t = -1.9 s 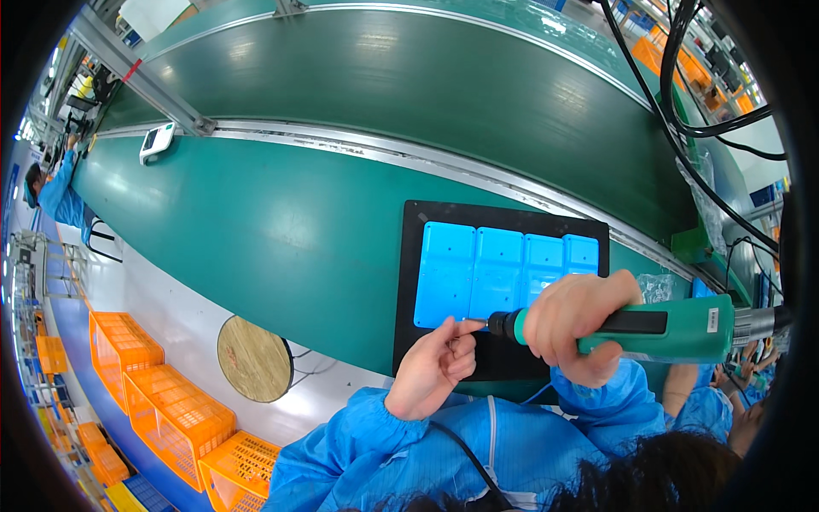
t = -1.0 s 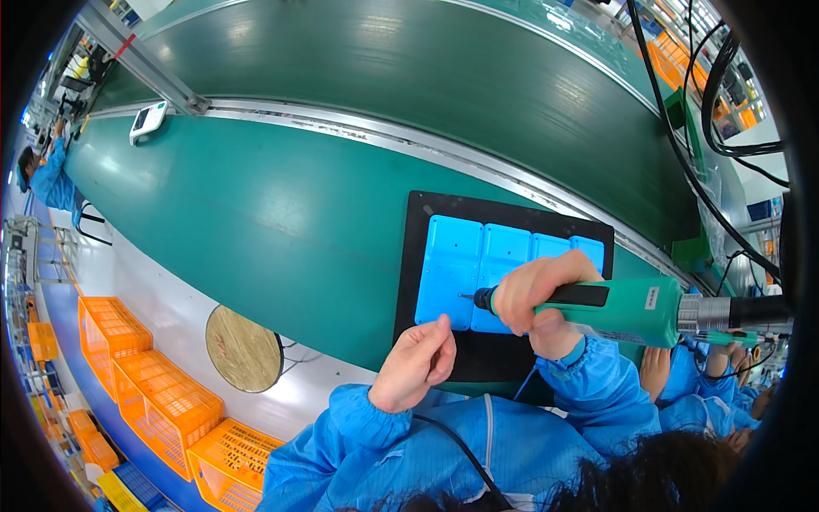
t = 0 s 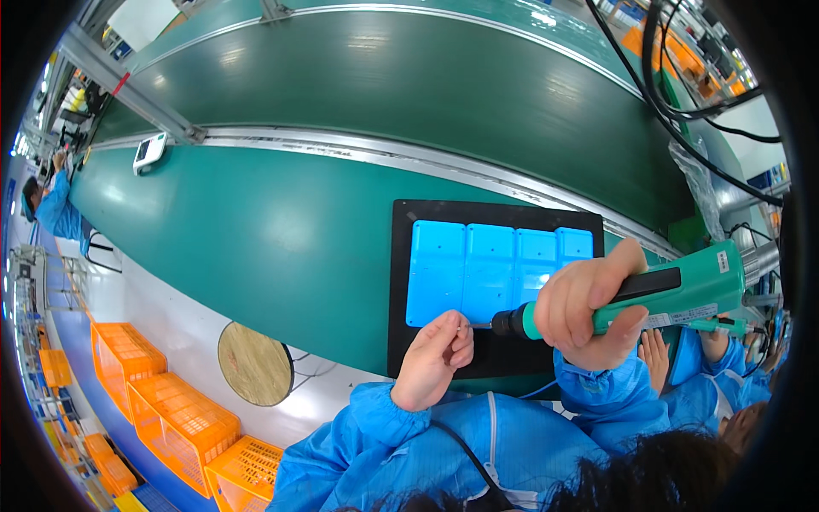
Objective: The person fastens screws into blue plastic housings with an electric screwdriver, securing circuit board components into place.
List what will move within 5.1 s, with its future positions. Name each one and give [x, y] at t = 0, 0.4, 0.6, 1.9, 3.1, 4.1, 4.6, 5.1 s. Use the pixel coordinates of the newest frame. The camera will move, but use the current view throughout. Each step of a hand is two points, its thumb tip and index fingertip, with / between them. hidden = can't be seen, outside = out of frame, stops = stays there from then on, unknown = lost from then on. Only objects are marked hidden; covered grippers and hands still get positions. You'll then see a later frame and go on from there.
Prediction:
green electric screwdriver: [636, 296] [645, 313] [642, 326] [605, 305] [661, 343] [667, 298] [644, 318] [683, 310]
left hand: [453, 313]/[460, 339] [469, 317]/[477, 334] [470, 321]/[476, 337] [475, 327]/[471, 356] [503, 344]/[512, 330] [490, 333]/[507, 318] [494, 338]/[503, 351] [526, 332]/[515, 365]
right hand: [644, 328]/[601, 289] [633, 347]/[602, 307] [612, 366]/[597, 322] [518, 315]/[535, 301] [633, 373]/[619, 352] [639, 303]/[626, 283] [578, 320]/[595, 300] [660, 320]/[645, 298]

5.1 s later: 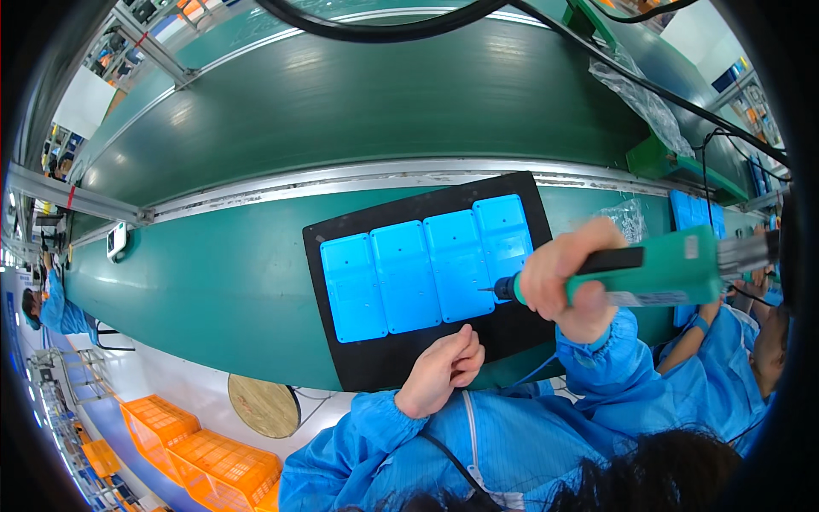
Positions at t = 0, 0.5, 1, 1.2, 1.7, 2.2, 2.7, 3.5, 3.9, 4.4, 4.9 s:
green electric screwdriver: [618, 273] [668, 329] [653, 317] [672, 270] [647, 260] [625, 266] [699, 213] [747, 277] [749, 288] [748, 295] [747, 283]
small metal screw: hidden [501, 333] [500, 326] [558, 263] [548, 247] hidden hidden hidden hidden hidden hidden
left hand: [464, 323]/[460, 359] [482, 316]/[493, 338] [490, 312]/[509, 340] [511, 337]/[512, 331] [506, 323]/[511, 286] [508, 328]/[509, 293] [512, 326]/[519, 285] [628, 236]/[629, 232] [639, 216]/[636, 227] [632, 206]/[634, 222] [605, 218]/[608, 232]
right hand: [577, 298]/[561, 268] [626, 385]/[614, 350] [608, 362]/[599, 322] [663, 297]/[630, 260] [597, 269]/[594, 243] [549, 273]/[565, 253] [673, 201]/[664, 197] [737, 250]/[735, 252] [740, 257]/[740, 260] [740, 265]/[737, 267] [740, 252]/[733, 250]

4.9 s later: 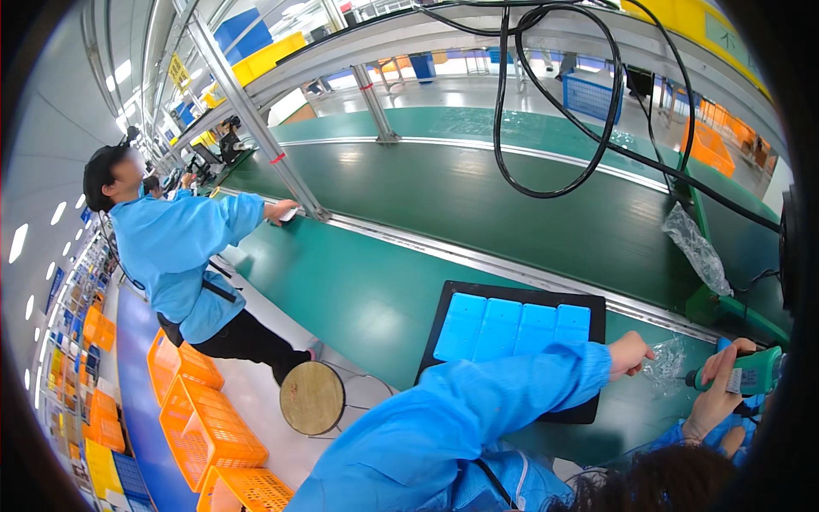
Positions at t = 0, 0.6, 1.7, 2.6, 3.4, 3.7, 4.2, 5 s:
green electric screwdriver: [740, 375] [690, 383] [654, 386] [663, 373] [647, 382] [637, 389] [667, 353] [645, 367]
left hand: [650, 346]/[650, 359] [563, 395]/[549, 412] [556, 391]/[552, 409] [557, 342]/[563, 360] [581, 333]/[591, 339] [581, 335]/[591, 339] [566, 354]/[568, 370] [552, 381]/[550, 398]
right hand: [733, 347]/[729, 349] [674, 376]/[667, 373] [619, 388]/[624, 375] [633, 360]/[635, 357] [599, 369]/[612, 363] [579, 375]/[597, 366] [656, 355]/[648, 346] [615, 389]/[621, 360]

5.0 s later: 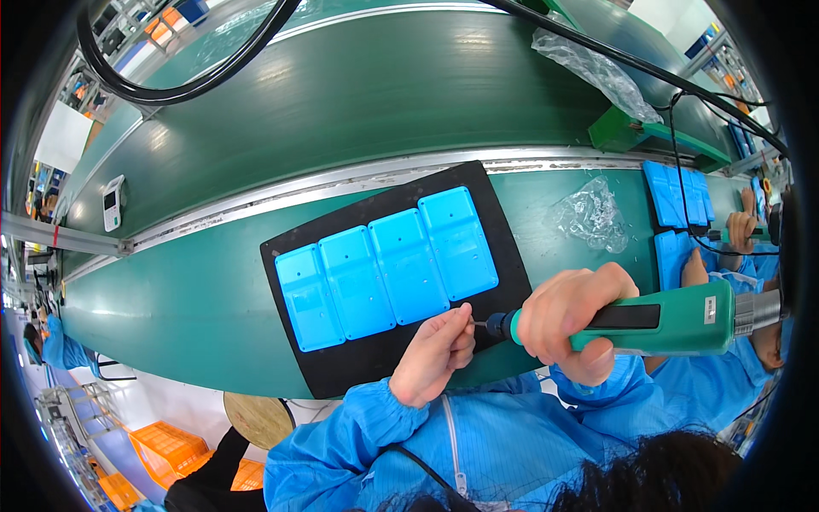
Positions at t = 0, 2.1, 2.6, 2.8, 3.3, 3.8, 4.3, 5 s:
green electric screwdriver: [627, 324] [608, 341] [573, 357] [559, 335] [552, 330] [534, 357] [592, 362] [543, 376]
small metal screw: [475, 323] [451, 339] [436, 328] [426, 319] hidden hidden hidden hidden
left hand: [462, 307]/[471, 329] [440, 335]/[444, 346] [440, 333]/[456, 343] [433, 352]/[449, 352] [402, 252]/[410, 282] [412, 229]/[419, 256] [421, 320]/[422, 346] [421, 325]/[430, 345]
right hand: [584, 372]/[578, 318] [620, 379]/[569, 329] [538, 395]/[518, 370] [501, 355]/[510, 318] [473, 343]/[487, 315] [446, 363]/[468, 341] [593, 411]/[549, 337] [515, 422]/[490, 388]

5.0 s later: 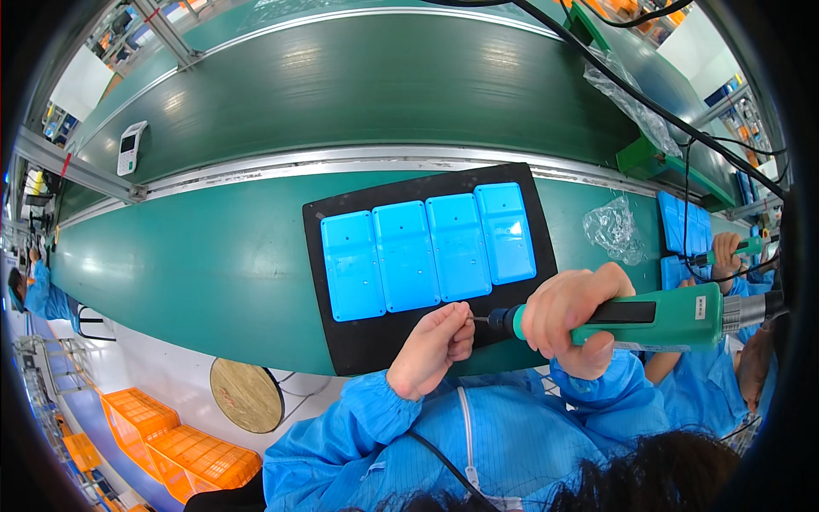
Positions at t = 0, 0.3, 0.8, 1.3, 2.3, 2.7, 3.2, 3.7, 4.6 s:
green electric screwdriver: [623, 320] [619, 317] [623, 313] [564, 313] [536, 329] [581, 322] [595, 331] [628, 342] [600, 331]
left hand: [464, 305]/[469, 325] [464, 304]/[465, 328] [440, 307]/[452, 335] [451, 276]/[427, 255] [450, 277]/[436, 255] [441, 254]/[430, 243] [417, 353]/[434, 354] [482, 351]/[483, 321] [458, 348]/[454, 338]
right hand: [606, 360]/[572, 340] [603, 355]/[568, 340] [613, 351]/[574, 324] [514, 335]/[511, 301] [465, 345]/[477, 319] [555, 337]/[535, 292] [547, 350]/[548, 326] [627, 369]/[593, 334] [596, 376]/[554, 343]

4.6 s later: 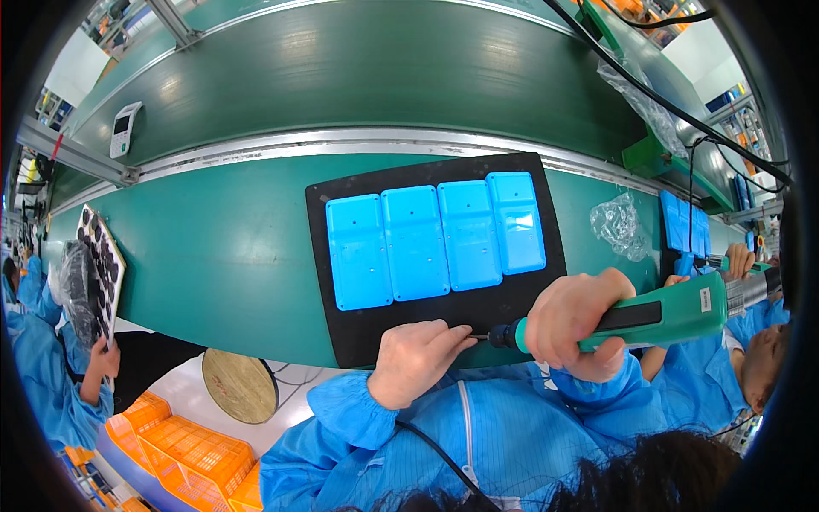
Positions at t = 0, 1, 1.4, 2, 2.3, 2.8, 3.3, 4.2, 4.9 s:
green electric screwdriver: [626, 323] [562, 315] [557, 307] [620, 300] [597, 315] [550, 327] [546, 327] [499, 328] [504, 313]
left hand: [466, 339]/[463, 330] [433, 268]/[399, 266] [428, 271]/[405, 268] [427, 325]/[443, 317] [433, 335]/[428, 338] [426, 329]/[415, 327] [411, 319]/[402, 308] [405, 274]/[384, 260] [404, 260]/[390, 232]
right hand: [623, 367]/[579, 334] [473, 336]/[490, 307] [472, 329]/[485, 306] [600, 325]/[565, 292] [573, 352]/[540, 324] [465, 367]/[472, 327] [458, 367]/[466, 329] [394, 354]/[416, 320] [420, 341]/[429, 302]

